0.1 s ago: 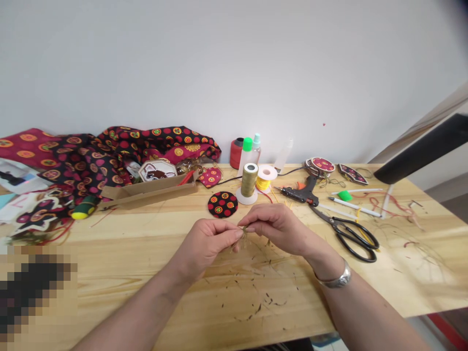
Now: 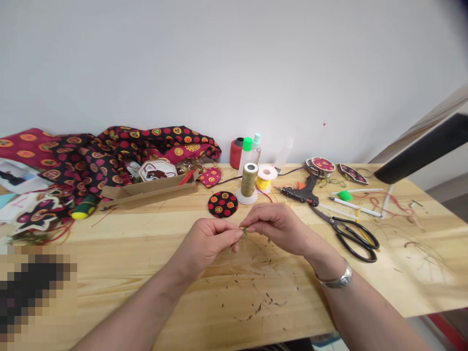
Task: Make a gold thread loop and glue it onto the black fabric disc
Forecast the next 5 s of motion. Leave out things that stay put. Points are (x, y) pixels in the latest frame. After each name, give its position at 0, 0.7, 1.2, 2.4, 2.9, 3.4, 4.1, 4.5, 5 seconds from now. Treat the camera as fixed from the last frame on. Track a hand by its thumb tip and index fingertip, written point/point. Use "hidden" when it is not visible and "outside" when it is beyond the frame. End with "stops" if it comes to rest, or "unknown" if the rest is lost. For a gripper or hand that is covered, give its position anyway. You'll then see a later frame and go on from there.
gold thread strand bundle: (244, 230) (242, 233) (245, 210) (234, 214) (239, 213) (236, 216) (235, 217) (234, 222) (246, 265)
left hand: (243, 231)/(240, 248) (243, 231)/(241, 245) (237, 216)/(237, 211) (231, 213)/(233, 218) (239, 222)/(239, 214) (241, 220)/(239, 216) (236, 220)/(237, 219) (235, 219)/(237, 215) (251, 260)/(247, 266)
right hand: (248, 227)/(240, 231) (253, 226)/(242, 235) (247, 208)/(250, 219) (240, 216)/(244, 228) (244, 212)/(246, 224) (240, 217)/(243, 230) (236, 219)/(239, 236) (240, 221)/(237, 216) (253, 272)/(231, 245)

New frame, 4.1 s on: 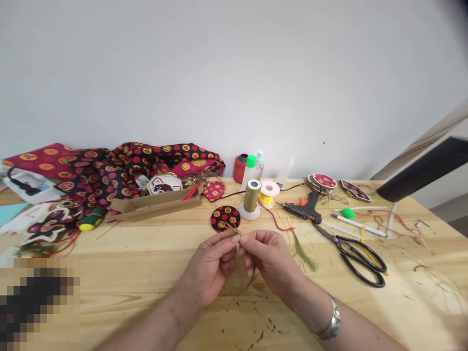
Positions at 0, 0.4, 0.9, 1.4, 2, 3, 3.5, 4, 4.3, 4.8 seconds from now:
gold thread strand bundle: (239, 234) (238, 239) (250, 285) (248, 277) (247, 263) (241, 259) (240, 253) (236, 256) (236, 257) (234, 252)
left hand: (240, 237)/(241, 236) (239, 236)/(241, 232) (254, 280)/(251, 287) (254, 270)/(254, 272) (249, 253)/(246, 263) (244, 248)/(240, 263) (241, 240)/(240, 253) (241, 238)/(236, 249) (242, 241)/(239, 251) (238, 234)/(235, 247)
right hand: (240, 237)/(243, 254) (244, 238)/(241, 233) (257, 294)/(235, 264) (251, 264)/(250, 260) (247, 245)/(252, 247) (249, 234)/(254, 241) (269, 208)/(264, 220) (256, 229)/(251, 219) (255, 229)/(255, 227) (251, 234)/(256, 240)

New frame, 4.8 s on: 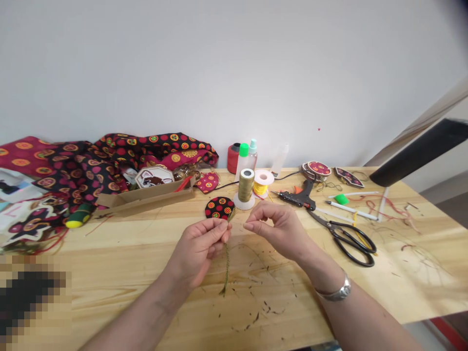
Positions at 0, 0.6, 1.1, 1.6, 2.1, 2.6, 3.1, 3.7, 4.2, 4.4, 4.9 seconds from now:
gold thread strand bundle: (227, 242) (225, 278) (234, 253) (227, 241) (225, 245) (224, 244) (223, 241) (226, 238) (228, 236) (229, 237) (236, 244)
left hand: (231, 224)/(228, 237) (241, 248)/(241, 260) (239, 237)/(237, 255) (231, 228)/(233, 241) (230, 229)/(236, 236) (230, 228)/(235, 236) (230, 226)/(234, 235) (230, 225)/(229, 231) (228, 224)/(228, 228) (229, 226)/(231, 231) (237, 235)/(234, 246)
right hand: (244, 223)/(250, 229) (244, 237)/(241, 249) (244, 227)/(250, 230) (234, 233)/(233, 241) (234, 238)/(233, 243) (236, 240)/(235, 247) (236, 241)/(236, 249) (234, 240)/(232, 248) (236, 244)/(238, 250) (251, 207)/(254, 218) (249, 214)/(249, 215)

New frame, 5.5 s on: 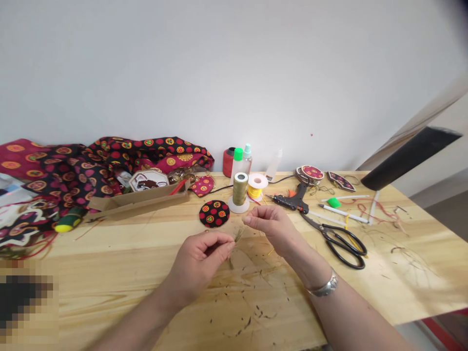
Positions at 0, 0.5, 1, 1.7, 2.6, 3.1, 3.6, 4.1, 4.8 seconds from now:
gold thread strand bundle: (232, 252) (239, 245) (240, 246) (240, 247) (219, 242) (225, 248) (228, 262) (225, 258) (224, 247)
left hand: (233, 245)/(236, 250) (230, 252)/(239, 252) (229, 252)/(241, 254) (231, 252)/(240, 257) (222, 227)/(221, 238) (227, 235)/(226, 247) (235, 248)/(231, 265) (232, 244)/(232, 257) (227, 236)/(228, 244)
right hand: (243, 219)/(250, 225) (242, 222)/(250, 230) (239, 229)/(242, 238) (236, 233)/(236, 242) (230, 233)/(235, 241) (231, 232)/(236, 239) (233, 237)/(240, 242) (235, 231)/(238, 237) (235, 230)/(240, 236)

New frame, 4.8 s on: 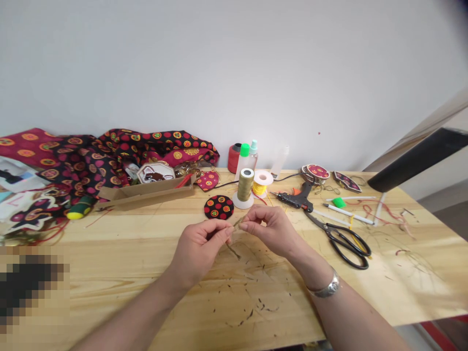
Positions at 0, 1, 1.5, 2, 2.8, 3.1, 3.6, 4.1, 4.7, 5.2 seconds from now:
gold thread strand bundle: (229, 240) (225, 235) (227, 235) (233, 246) (231, 256) (227, 241) (225, 240) (226, 239) (241, 234) (241, 236)
left hand: (232, 230)/(233, 237) (228, 222)/(227, 234) (227, 224)/(229, 228) (235, 235)/(235, 245) (238, 239)/(242, 246) (233, 228)/(235, 231) (231, 224)/(232, 230) (228, 222)/(229, 231) (232, 239)/(246, 237) (234, 242)/(245, 241)
right hand: (240, 224)/(245, 230) (238, 225)/(248, 232) (234, 235)/(240, 240) (239, 232)/(244, 236) (236, 237)/(234, 245) (235, 236)/(233, 242) (239, 232)/(235, 241) (235, 230)/(236, 237) (240, 232)/(244, 237) (241, 230)/(244, 237)

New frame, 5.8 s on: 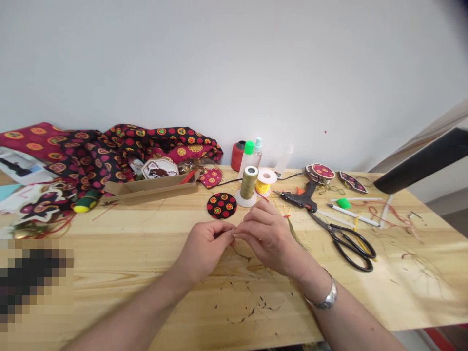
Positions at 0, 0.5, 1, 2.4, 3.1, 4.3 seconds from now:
gold thread strand bundle: (234, 247) (234, 241) (233, 240) stops
left hand: (240, 231)/(241, 241) (237, 225)/(237, 233) (237, 222)/(236, 230) (232, 220)/(231, 227) (232, 220)/(233, 224) (233, 223)/(236, 226)
right hand: (240, 231)/(235, 236) (240, 231)/(238, 239) (242, 228)/(237, 236) (257, 203)/(251, 203) (248, 213)/(248, 219) (239, 228)/(235, 235)

